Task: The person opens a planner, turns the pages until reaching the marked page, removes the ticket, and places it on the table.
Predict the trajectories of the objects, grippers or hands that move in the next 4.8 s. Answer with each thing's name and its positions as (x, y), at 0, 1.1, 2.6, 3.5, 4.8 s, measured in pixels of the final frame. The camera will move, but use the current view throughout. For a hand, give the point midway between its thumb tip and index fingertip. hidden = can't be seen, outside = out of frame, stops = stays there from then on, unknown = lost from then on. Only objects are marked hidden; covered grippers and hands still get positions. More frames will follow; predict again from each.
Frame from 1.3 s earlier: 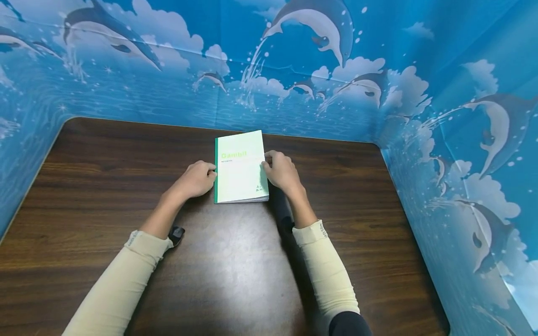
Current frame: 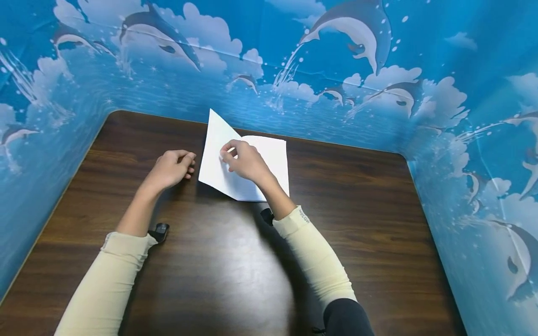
left hand: (187, 154) (173, 166) (180, 162) (181, 164) (181, 166)
right hand: (215, 152) (219, 168) (273, 160) (275, 162) (251, 136)

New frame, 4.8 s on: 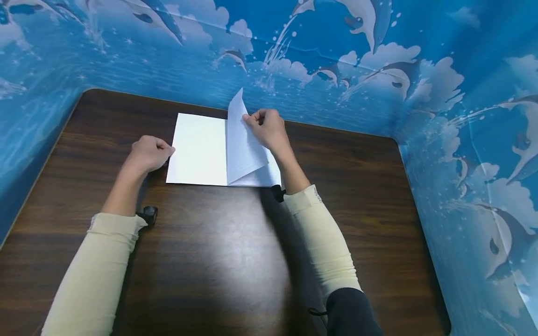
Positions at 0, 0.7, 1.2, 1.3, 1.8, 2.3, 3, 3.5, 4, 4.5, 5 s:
right hand: (241, 121) (197, 120) (178, 129) (177, 132) (171, 136) (168, 142) (185, 134) (239, 114) (258, 131) (255, 130) (261, 127)

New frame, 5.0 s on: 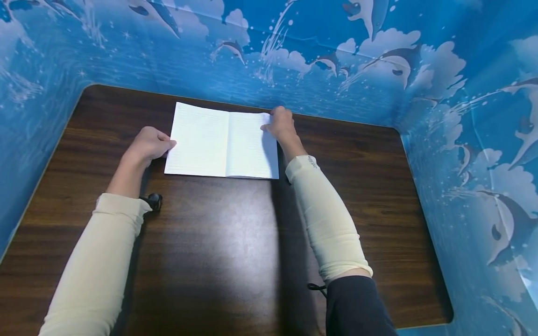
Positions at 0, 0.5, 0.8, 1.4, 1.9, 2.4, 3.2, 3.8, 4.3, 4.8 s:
right hand: (260, 120) (264, 119) (264, 115) (246, 97) (216, 93) (190, 101) (176, 119) (171, 123) (178, 129) (193, 122)

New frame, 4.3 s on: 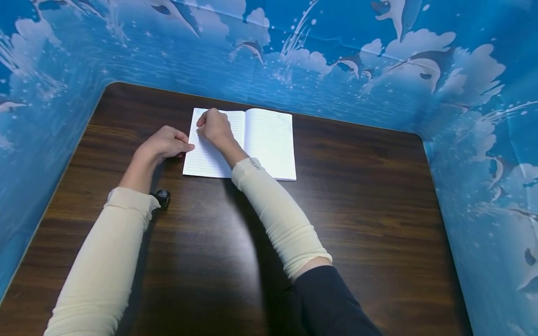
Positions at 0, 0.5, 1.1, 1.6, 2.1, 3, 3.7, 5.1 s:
right hand: (194, 129) (209, 121) (255, 107) (280, 115) (279, 122) (286, 123) (284, 117) (225, 90)

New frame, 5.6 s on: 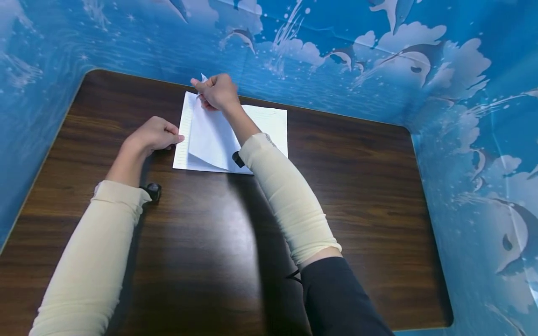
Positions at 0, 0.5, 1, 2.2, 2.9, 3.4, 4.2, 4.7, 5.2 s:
right hand: (189, 88) (184, 104) (179, 115) (185, 126) (219, 102) (254, 105) (274, 123) stops

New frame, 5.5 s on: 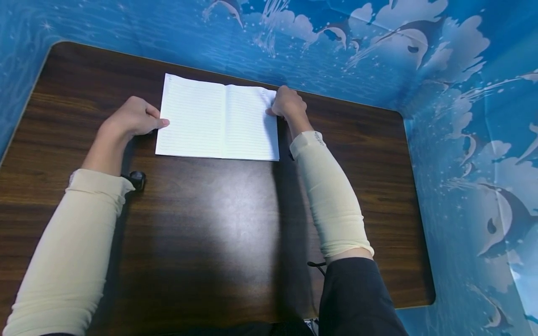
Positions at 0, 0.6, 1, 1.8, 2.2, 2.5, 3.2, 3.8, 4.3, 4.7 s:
right hand: (267, 105) (269, 103) (268, 103) (259, 86) (242, 74) (221, 66) (175, 73) (168, 91) (167, 101) (164, 104)

